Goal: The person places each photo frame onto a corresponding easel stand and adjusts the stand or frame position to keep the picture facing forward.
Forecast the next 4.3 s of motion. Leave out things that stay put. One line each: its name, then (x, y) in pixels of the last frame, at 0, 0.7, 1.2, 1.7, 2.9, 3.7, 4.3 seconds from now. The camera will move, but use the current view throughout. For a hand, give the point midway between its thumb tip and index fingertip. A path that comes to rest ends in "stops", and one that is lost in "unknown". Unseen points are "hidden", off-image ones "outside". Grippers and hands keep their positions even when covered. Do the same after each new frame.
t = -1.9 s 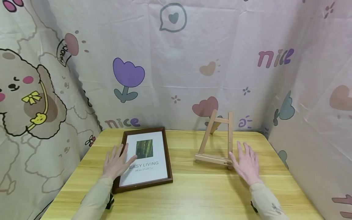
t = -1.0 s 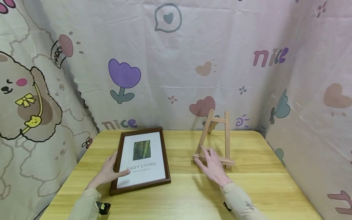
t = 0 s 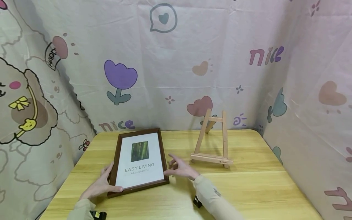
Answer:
brown wooden photo frame: (140, 159) (139, 159) (140, 159) (140, 159) (140, 151) (139, 149) (141, 148)
right hand: (163, 165) (160, 172) (161, 174) (161, 173) (162, 168) (163, 166) (165, 166)

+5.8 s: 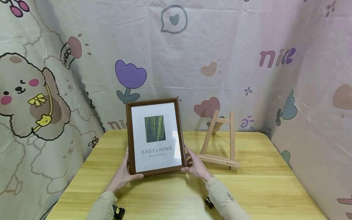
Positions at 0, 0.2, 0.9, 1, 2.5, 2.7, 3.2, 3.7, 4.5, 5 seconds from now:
brown wooden photo frame: (156, 137) (158, 136) (167, 133) (169, 132) (201, 125) (206, 124) (215, 124) (221, 124) stops
left hand: (131, 162) (134, 160) (142, 158) (144, 157) (175, 146) (179, 145) (188, 143) (194, 142) stops
right hand: (179, 158) (182, 157) (191, 156) (193, 156) (225, 153) (228, 152) (237, 152) (242, 154) (237, 152) (238, 152)

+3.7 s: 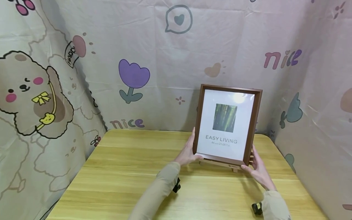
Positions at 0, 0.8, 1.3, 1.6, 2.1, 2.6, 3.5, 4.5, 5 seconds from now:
brown wooden photo frame: (224, 126) (225, 126) (226, 126) (226, 126) (226, 126) (222, 126) (215, 125) (208, 124) (203, 123)
light wooden easel stand: (219, 164) (219, 164) (219, 164) (219, 164) (219, 163) (216, 163) (211, 162) (204, 161) (201, 161)
left hand: (196, 143) (197, 146) (197, 145) (197, 145) (197, 145) (194, 145) (188, 144) (180, 145) (177, 145)
right hand: (245, 156) (240, 154) (241, 154) (241, 154) (242, 155) (239, 154) (233, 152) (225, 151) (221, 150)

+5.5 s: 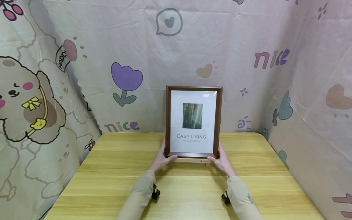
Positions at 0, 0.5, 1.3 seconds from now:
brown wooden photo frame: (193, 123) (188, 123) (182, 122)
light wooden easel stand: (191, 160) (187, 160) (182, 160)
left hand: (168, 146) (163, 146) (158, 146)
right hand: (211, 149) (206, 148) (201, 147)

